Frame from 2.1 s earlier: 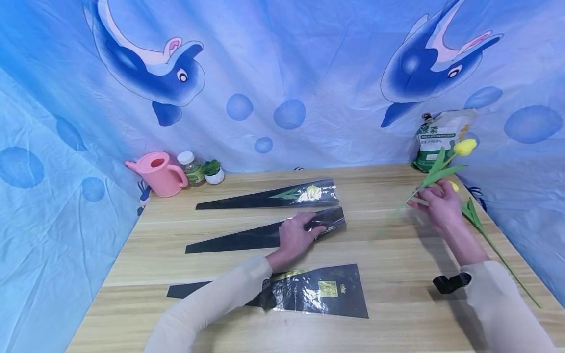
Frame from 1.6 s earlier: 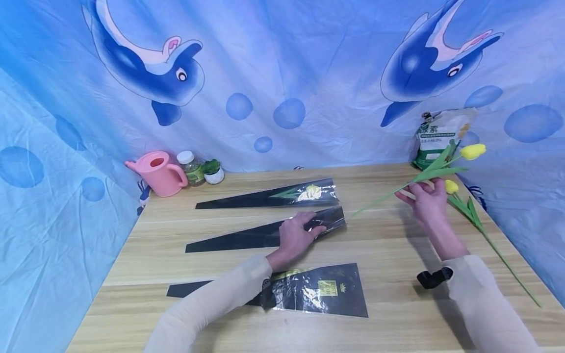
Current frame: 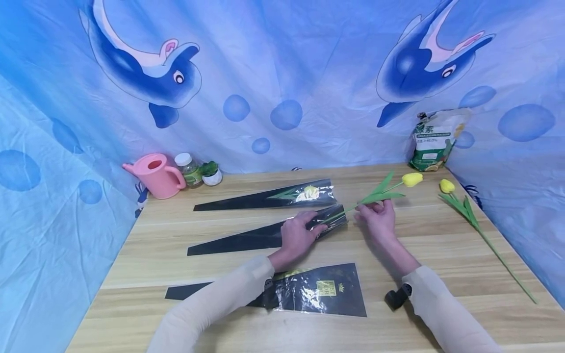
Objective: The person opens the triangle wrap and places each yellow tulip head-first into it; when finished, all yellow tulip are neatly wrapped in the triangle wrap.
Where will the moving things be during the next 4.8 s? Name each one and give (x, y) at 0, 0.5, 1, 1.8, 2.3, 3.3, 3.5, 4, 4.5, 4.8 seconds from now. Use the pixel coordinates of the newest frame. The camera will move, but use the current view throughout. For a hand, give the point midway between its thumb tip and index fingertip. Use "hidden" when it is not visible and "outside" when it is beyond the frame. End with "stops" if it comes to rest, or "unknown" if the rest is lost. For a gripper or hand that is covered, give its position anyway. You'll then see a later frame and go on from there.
yellow tulip: (368, 199) (364, 201) (361, 202) (355, 208) (346, 213) (337, 223) stops
right hand: (361, 201) (364, 198) (369, 196) (369, 202) (362, 210) (357, 224) (359, 225) (386, 210) (378, 214) (377, 215)

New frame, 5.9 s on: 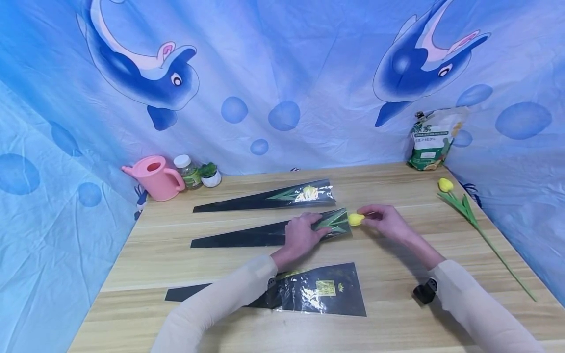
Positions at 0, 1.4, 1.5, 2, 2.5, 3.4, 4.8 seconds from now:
yellow tulip: (318, 227) (291, 230) (290, 229) (285, 227) stops
black triangular flower sleeve with gold print: (277, 291) (277, 291) (277, 291) (277, 291) (277, 291) (275, 290) (276, 275)
left hand: (324, 224) (324, 224) (324, 224) (320, 222) (316, 217) (323, 288) (323, 272)
right hand: (357, 219) (341, 220) (340, 219) (356, 217) (369, 228) (373, 243) (367, 250)

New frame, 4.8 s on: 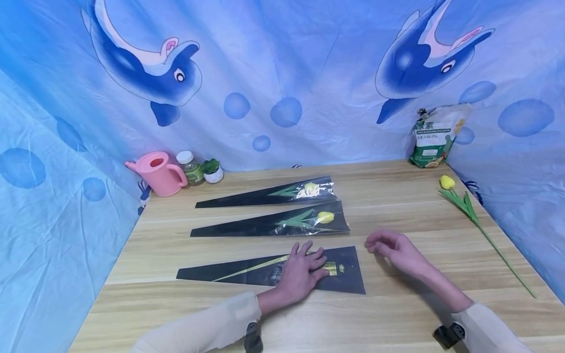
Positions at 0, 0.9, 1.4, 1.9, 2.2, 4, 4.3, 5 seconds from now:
right hand: (368, 246) (362, 249) (361, 244) (352, 244) (352, 242) unknown

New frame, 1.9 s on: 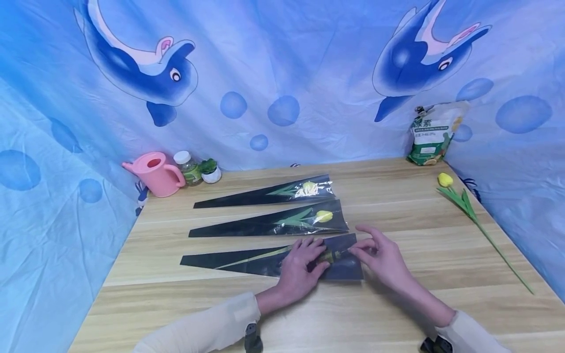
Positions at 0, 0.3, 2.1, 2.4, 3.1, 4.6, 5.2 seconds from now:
yellow tulip: (473, 217) (473, 217) (473, 217) hidden hidden (433, 205) (413, 219)

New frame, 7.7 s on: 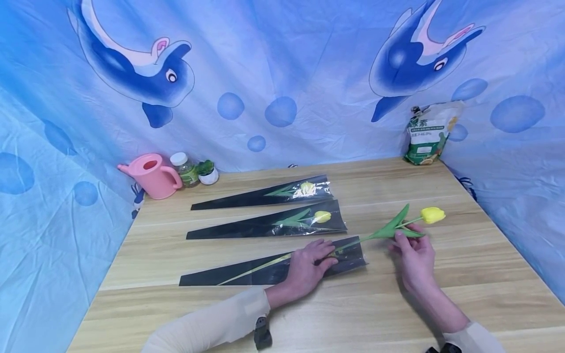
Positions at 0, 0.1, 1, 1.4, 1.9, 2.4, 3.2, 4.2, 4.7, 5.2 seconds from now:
yellow tulip: (379, 234) (375, 236) (357, 243) (354, 249) (348, 251) (347, 254) (346, 255) (328, 256) (315, 257) (305, 258)
right hand: (398, 230) (395, 232) (381, 242) (378, 247) (370, 253) (378, 261) (396, 252) (377, 252) (369, 251) (366, 248)

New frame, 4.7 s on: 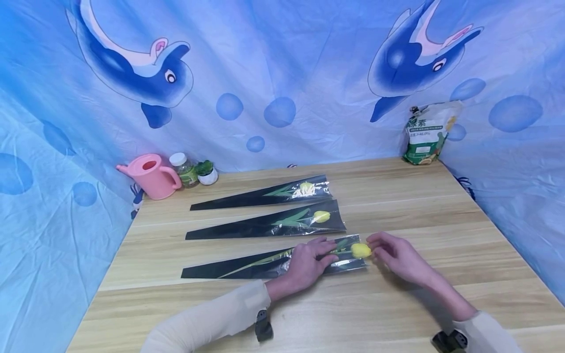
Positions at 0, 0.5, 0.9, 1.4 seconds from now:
yellow tulip: (314, 257) (304, 258) (298, 258) (295, 259)
right hand: (368, 250) (365, 247) (363, 244) (358, 244)

